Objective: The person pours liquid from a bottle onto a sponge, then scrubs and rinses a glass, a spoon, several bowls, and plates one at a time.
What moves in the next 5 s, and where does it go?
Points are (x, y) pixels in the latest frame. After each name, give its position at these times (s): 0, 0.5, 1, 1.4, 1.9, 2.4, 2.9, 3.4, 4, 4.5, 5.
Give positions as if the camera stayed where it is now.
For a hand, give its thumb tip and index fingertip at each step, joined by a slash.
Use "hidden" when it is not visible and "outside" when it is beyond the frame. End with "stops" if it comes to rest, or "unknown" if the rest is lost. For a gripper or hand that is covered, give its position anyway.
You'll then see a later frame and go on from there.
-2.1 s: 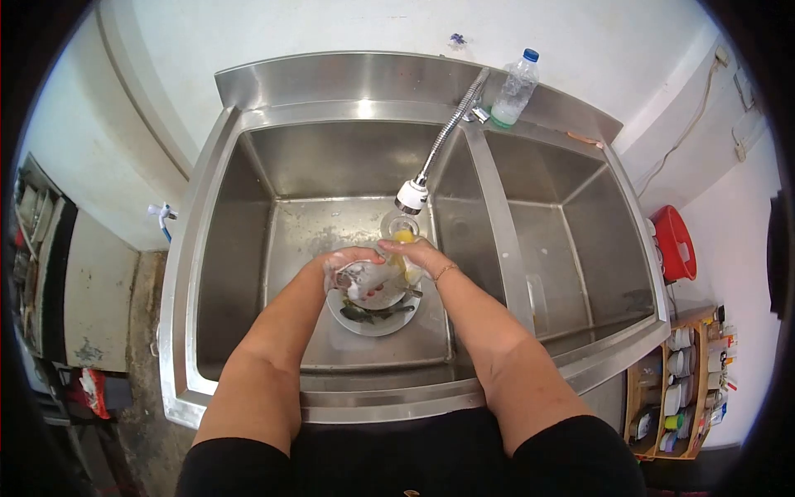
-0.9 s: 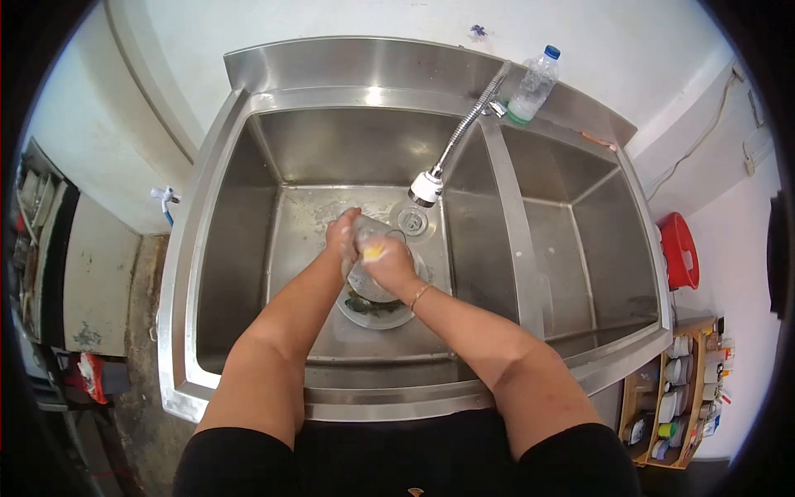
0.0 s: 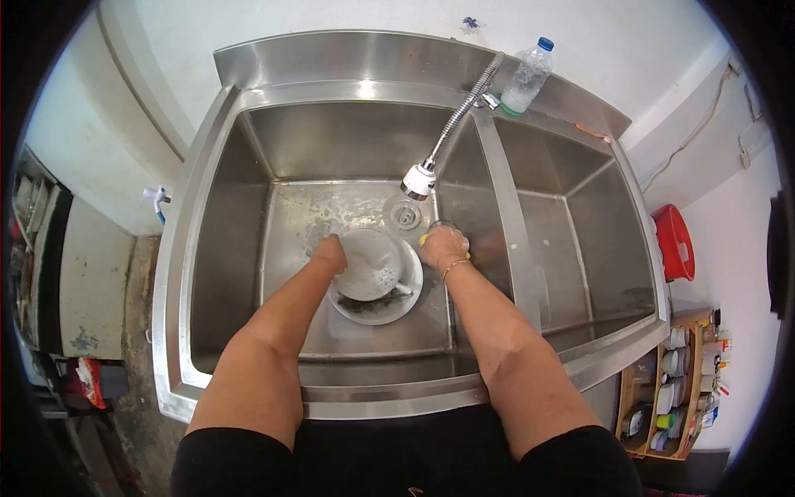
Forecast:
yellow sponge: (425, 240) (423, 253) (412, 247) (350, 241) (354, 236) (354, 246) (355, 267) (333, 270) (336, 278) (339, 285) (345, 293)
clear drinking glass: (443, 236) (437, 262) (434, 265) (442, 258) stops
white bowl: (366, 265) (355, 252) (348, 241) (338, 242) (353, 259) (354, 246) (351, 244) (355, 259) (348, 277) (365, 277) (358, 287)
left hand: (341, 261)/(333, 243) (324, 237)/(319, 226) (333, 221)/(332, 203) (328, 212)/(321, 214) (348, 224)/(354, 229) (342, 217)/(345, 217) (335, 223)/(336, 224) (330, 232)/(330, 229) (313, 246)/(316, 243) (326, 245)/(323, 237) (332, 249)/(330, 239)
right hand: (430, 241)/(434, 238) (434, 256)/(437, 249) (422, 252)/(429, 245) (353, 216)/(362, 221) (354, 252)/(348, 237) (358, 245)/(357, 231) (361, 275)/(354, 258) (334, 282)/(326, 271) (349, 288)/(336, 279) (342, 299)/(326, 278) (353, 292)/(336, 276)

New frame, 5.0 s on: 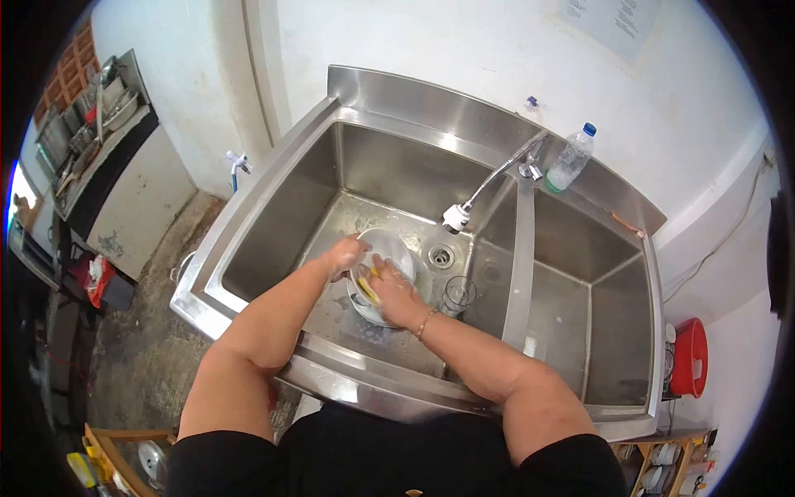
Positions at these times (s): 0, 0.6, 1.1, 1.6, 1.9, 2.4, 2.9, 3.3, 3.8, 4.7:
yellow sponge: (368, 286) (385, 259) (400, 238) (385, 239) (391, 236) (377, 233) (399, 237) (385, 249) (369, 264) hidden
white bowl: (380, 263) (363, 268) (364, 263) (367, 257) (372, 267) (361, 251) (373, 256) (384, 249) (336, 226) (319, 268)
white bowl with flower print: (379, 288) (379, 288) (379, 288) (379, 288) (379, 288) (379, 288) (379, 288) (379, 288) (379, 288) (388, 263)
left hand: (371, 246)/(372, 240) (360, 238)/(370, 252) (377, 231)/(375, 237) (383, 238)/(380, 237) (382, 255)/(386, 246) (356, 230)/(349, 230) (376, 233)/(375, 231) (389, 221)/(390, 225) (356, 240)/(357, 230) (338, 296)/(337, 286)
right hand: (374, 288)/(366, 268) (381, 294)/(369, 273) (388, 242)/(397, 236) (388, 244)/(390, 231) (393, 233)/(389, 230) (374, 242)/(380, 225) (395, 234)/(394, 224) (408, 241)/(392, 241) (375, 245)/(362, 251) (381, 287)/(380, 285)

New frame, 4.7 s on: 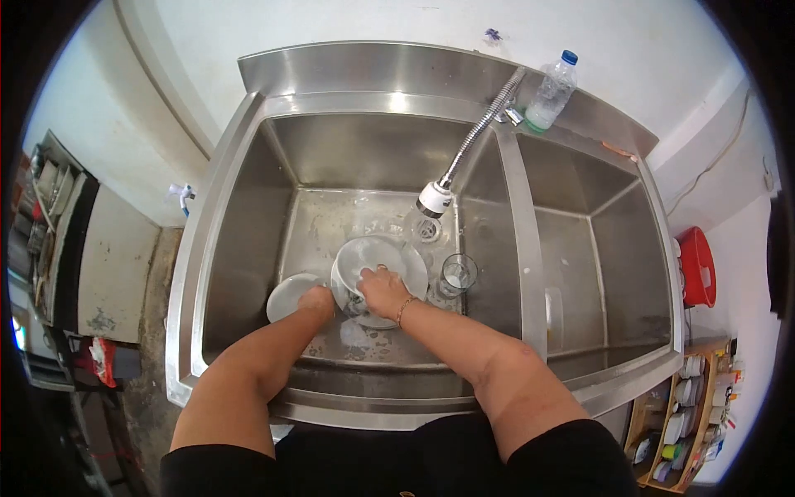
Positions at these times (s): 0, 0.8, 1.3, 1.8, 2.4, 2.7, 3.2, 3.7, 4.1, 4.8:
yellow sponge: hidden (403, 261) (348, 294) (376, 256) (360, 235) (368, 272) (358, 273) (367, 285) (372, 280) (406, 265)
white bowl: (296, 301) (301, 317) stops
white bowl with flower print: (370, 266) (378, 249) (346, 262) (335, 246) (364, 255) (374, 251) (377, 256) (367, 259) (367, 255) (354, 250)
left hand: (329, 311)/(324, 301) (339, 235)/(337, 250) (335, 245)/(333, 246) (325, 228)/(320, 228) (349, 225)/(363, 239) (353, 228)/(347, 228) (351, 234)/(353, 241) (352, 238)/(358, 244) (356, 240)/(362, 243) (327, 208)/(347, 224)
right hand: (370, 292)/(368, 289) (377, 246)/(379, 242) (357, 306)/(354, 290) (370, 246)/(379, 244) (361, 243)/(355, 233) (362, 267)/(362, 260) (347, 270)/(358, 260) (378, 287)/(371, 275) (379, 282)/(374, 274) (387, 228)/(387, 234)

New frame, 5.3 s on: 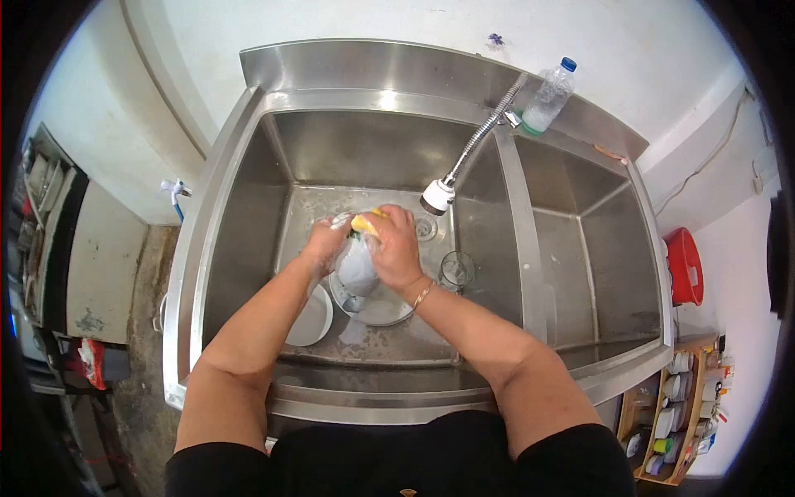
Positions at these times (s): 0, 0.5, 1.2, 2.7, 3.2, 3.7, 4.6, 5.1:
yellow sponge: (365, 224) (374, 217) (344, 220) (367, 276) (409, 312) (418, 339) (413, 334) (414, 322)
white bowl with flower print: (358, 258) (370, 267) (345, 249) (281, 295) (288, 305) (293, 307) (300, 308) (300, 308)
clump of green food scraps: (362, 287) (362, 287) (362, 287) (362, 287) (362, 287) (362, 287) (362, 287) (373, 273)
left hand: (357, 213)/(354, 218) (380, 243)/(374, 231) (338, 208)/(331, 207) (310, 303)/(309, 290) (314, 317)/(314, 312) (319, 328)/(317, 323) (366, 244)/(376, 222) (362, 298)/(373, 272)
right hand: (374, 231)/(371, 212) (369, 211)/(367, 208) (348, 224)/(352, 205) (357, 270)/(361, 255) (403, 315)/(396, 296) (417, 341)/(404, 329) (412, 334)/(403, 321) (413, 314)/(408, 305)

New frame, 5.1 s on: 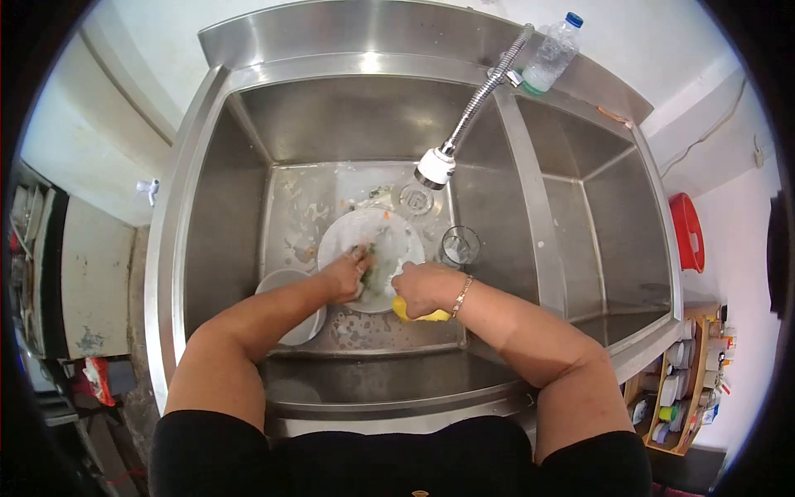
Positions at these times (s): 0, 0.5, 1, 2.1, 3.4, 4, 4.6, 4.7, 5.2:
yellow sponge: (417, 311) (425, 288) (424, 277) (393, 254) (425, 260) (424, 266) (426, 276) (428, 275) (433, 278)
metal spoon: hidden hidden hidden (388, 235) hidden (408, 240) (408, 254) stops
metal spoon: (359, 277) (364, 263) (369, 250) hidden (377, 261) (400, 276) (404, 294) (404, 295) (411, 299)
clump of green food scraps: (366, 267) (364, 267) (354, 276) hidden (357, 262) (344, 248) (350, 257) (354, 258) hidden
left hand: (358, 284)/(367, 254) (376, 283)/(370, 266) (365, 271)/(371, 262) (380, 263)/(383, 251) (381, 256)/(385, 263) (368, 227)/(356, 239) (363, 257)/(357, 236) (364, 268)/(362, 245) (363, 283)/(362, 273)
right hand: (415, 303)/(408, 291) (422, 284)/(418, 268) (405, 274)/(404, 256) (385, 233)/(385, 233) (407, 234)/(419, 231) (411, 245)/(416, 234) (410, 256)/(409, 246) stops

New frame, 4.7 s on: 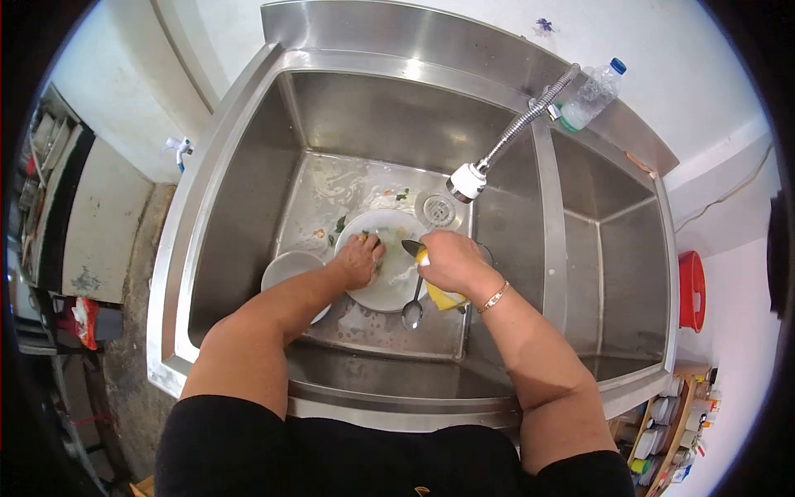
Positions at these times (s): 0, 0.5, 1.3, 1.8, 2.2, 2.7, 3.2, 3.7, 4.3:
yellow sponge: (441, 282) (445, 286) (436, 291) (436, 302) (439, 301) (436, 307) (430, 316) (430, 314) (419, 297)
metal spoon: (427, 258) (429, 263) (423, 282) (420, 288) (421, 281) (415, 279) hidden hidden (407, 298)
metal spoon: (416, 296) (422, 301) (412, 315) (411, 326) hidden hidden hidden hidden (374, 291)
clump of green food scraps: (369, 255) hidden hidden (149, 215) (174, 384) (250, 398) stops
left hand: (378, 265)/(380, 243) (374, 280)/(374, 271) (371, 213)/(373, 206) (109, 273)/(120, 255) (160, 410)/(158, 405) (219, 414)/(220, 411) (225, 409)/(224, 407) (223, 412)/(221, 409) (111, 371)/(121, 386)
right hand: (429, 261)/(429, 251) (431, 266)/(428, 254) (416, 277)/(416, 263) (408, 291)/(409, 276) (412, 283)/(412, 274) (410, 284)/(410, 278) (406, 292)/(409, 285) (407, 293)/(409, 285) (400, 269)/(404, 267)

